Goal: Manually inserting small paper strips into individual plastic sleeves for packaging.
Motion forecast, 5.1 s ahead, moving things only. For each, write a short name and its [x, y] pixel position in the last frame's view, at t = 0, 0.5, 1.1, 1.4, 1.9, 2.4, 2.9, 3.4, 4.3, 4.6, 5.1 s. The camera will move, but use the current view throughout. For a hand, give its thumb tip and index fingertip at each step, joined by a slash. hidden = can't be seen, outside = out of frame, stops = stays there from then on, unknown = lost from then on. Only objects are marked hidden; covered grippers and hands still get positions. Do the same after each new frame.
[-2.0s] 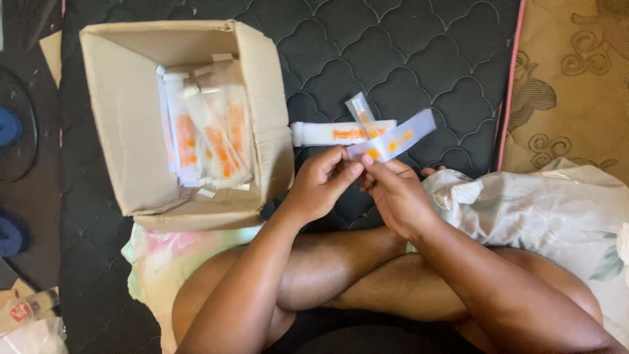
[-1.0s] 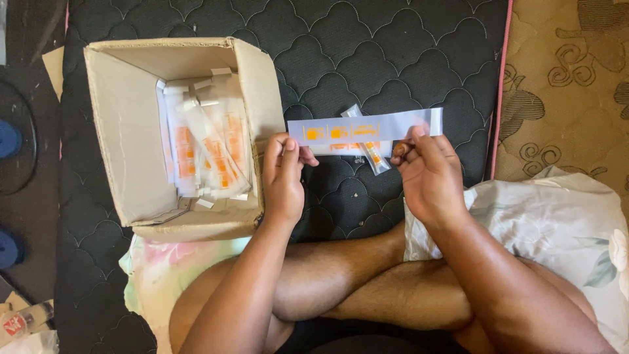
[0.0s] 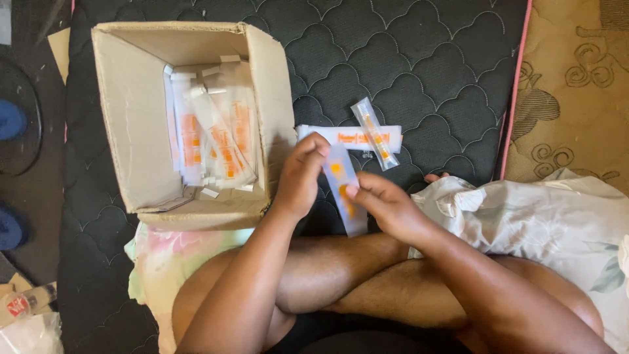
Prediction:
translucent plastic sleeve with orange print: [345, 192] [316, 199] [369, 164] [398, 150] [387, 132] [378, 125] [384, 117] [391, 149] [362, 127] [360, 127] [347, 166]
left hand: [323, 148]/[326, 160] [292, 133]/[297, 145] [317, 138]/[348, 147] [359, 164]/[357, 148] [326, 143]/[327, 131] [315, 137]/[317, 126] [320, 138]/[324, 132] [350, 171]/[360, 143] [306, 139]/[301, 135] [304, 139]/[300, 133] [345, 154]/[344, 149]
right hand: [349, 188]/[343, 200] [327, 251]/[329, 255] [362, 177]/[358, 188] [367, 161]/[367, 181] [396, 145]/[385, 150] [449, 126]/[437, 127] [447, 124]/[432, 118] [370, 158]/[365, 160] [435, 125]/[435, 121] [434, 125]/[433, 122] [363, 166]/[365, 153]

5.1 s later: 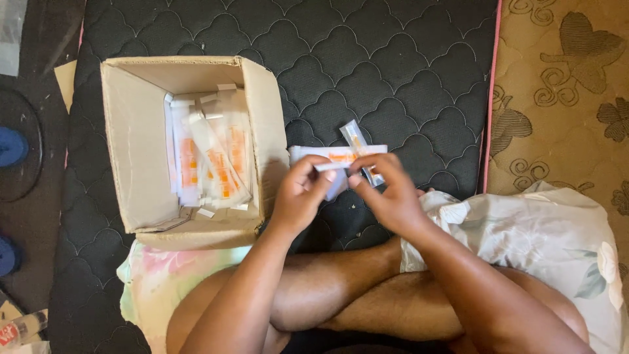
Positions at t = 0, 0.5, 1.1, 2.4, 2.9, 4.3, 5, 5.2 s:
translucent plastic sleeve with orange print: [336, 182] [336, 186] [301, 185] [371, 171] [371, 158] [372, 135] [350, 144] [333, 178]
left hand: [333, 171]/[332, 166] [333, 169]/[330, 175] [283, 142]/[284, 150] [339, 181]/[336, 180] [341, 185]/[342, 182] [304, 156]/[304, 154] [291, 153]/[293, 150] [330, 169]/[331, 165]
right hand: [351, 181]/[352, 169] [342, 186]/[342, 186] [325, 242]/[322, 237] [350, 183]/[352, 204] [353, 183]/[355, 165] [422, 136]/[426, 143] [396, 144]/[415, 129] [362, 174]/[358, 165]

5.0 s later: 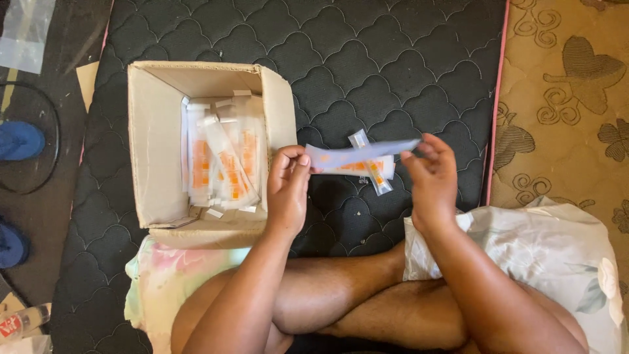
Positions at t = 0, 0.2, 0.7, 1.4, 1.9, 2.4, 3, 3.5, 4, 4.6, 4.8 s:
translucent plastic sleeve with orange print: [362, 152] [344, 184] [353, 196] [322, 210] [326, 212] [378, 169] [369, 150] [371, 148] [371, 147] [376, 172] [393, 169]
left hand: [305, 159]/[308, 156] [342, 176]/[344, 172] [342, 176]/[346, 189] [298, 151]/[306, 164] [304, 155]/[320, 159] [351, 183]/[352, 165] [314, 162]/[318, 155] [314, 159]/[318, 153] [314, 160]/[320, 148] [337, 202]/[349, 158] [357, 191]/[352, 167]
right hand: [406, 154]/[424, 141] [372, 182]/[369, 173] [367, 181]/[364, 200] [330, 259]/[333, 258] [325, 260]/[332, 264] [359, 181]/[357, 196] [423, 150]/[419, 159] [437, 146]/[426, 151] [435, 146]/[421, 152] [370, 179]/[366, 183] [365, 177]/[361, 179]

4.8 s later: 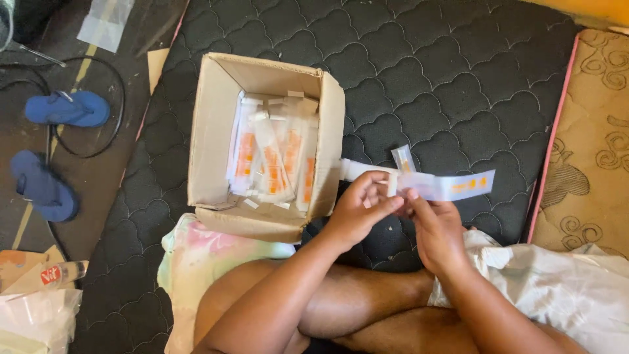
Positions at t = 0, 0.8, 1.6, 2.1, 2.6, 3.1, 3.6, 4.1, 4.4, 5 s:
translucent plastic sleeve with orange print: [441, 187] [426, 163] [413, 161] [389, 187] [388, 209] [360, 199] [362, 201] [387, 194] [435, 178] [420, 173]
left hand: [402, 203]/[398, 180] [367, 172]/[366, 171] [359, 163]/[355, 163] [386, 181]/[385, 182] [395, 190]/[394, 195] [359, 159]/[359, 165] [361, 157]/[362, 164] [369, 164]/[382, 154] [393, 182]/[397, 192] [374, 177]/[375, 182]
right hand: [410, 191]/[405, 192] [483, 170]/[482, 173] [484, 171]/[471, 168] [409, 192]/[407, 184] [400, 197]/[400, 210] [361, 259]/[365, 255] [361, 267]/[363, 262] [362, 237]/[359, 232] [404, 193]/[402, 209] [432, 180]/[425, 188]

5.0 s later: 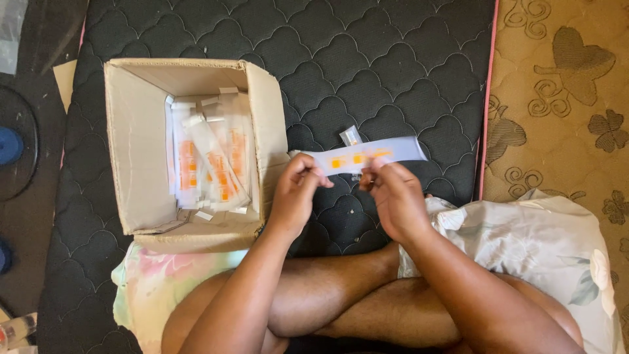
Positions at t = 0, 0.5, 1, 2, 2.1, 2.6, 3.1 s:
translucent plastic sleeve with orange print: [364, 156] [360, 145] [348, 150] [337, 193] [332, 195] [314, 215] [343, 195]
left hand: [320, 169]/[322, 174] [291, 159]/[294, 160] [285, 154]/[286, 153] [332, 172]/[336, 182] [322, 167]/[327, 175] [295, 154]/[298, 162] [305, 157]/[329, 155]
right hand: [377, 162]/[371, 171] [411, 146]/[407, 155] [393, 151]/[400, 139] [347, 183]/[344, 193] [333, 196]/[334, 201] [317, 267]/[316, 266] [335, 218]/[339, 223]

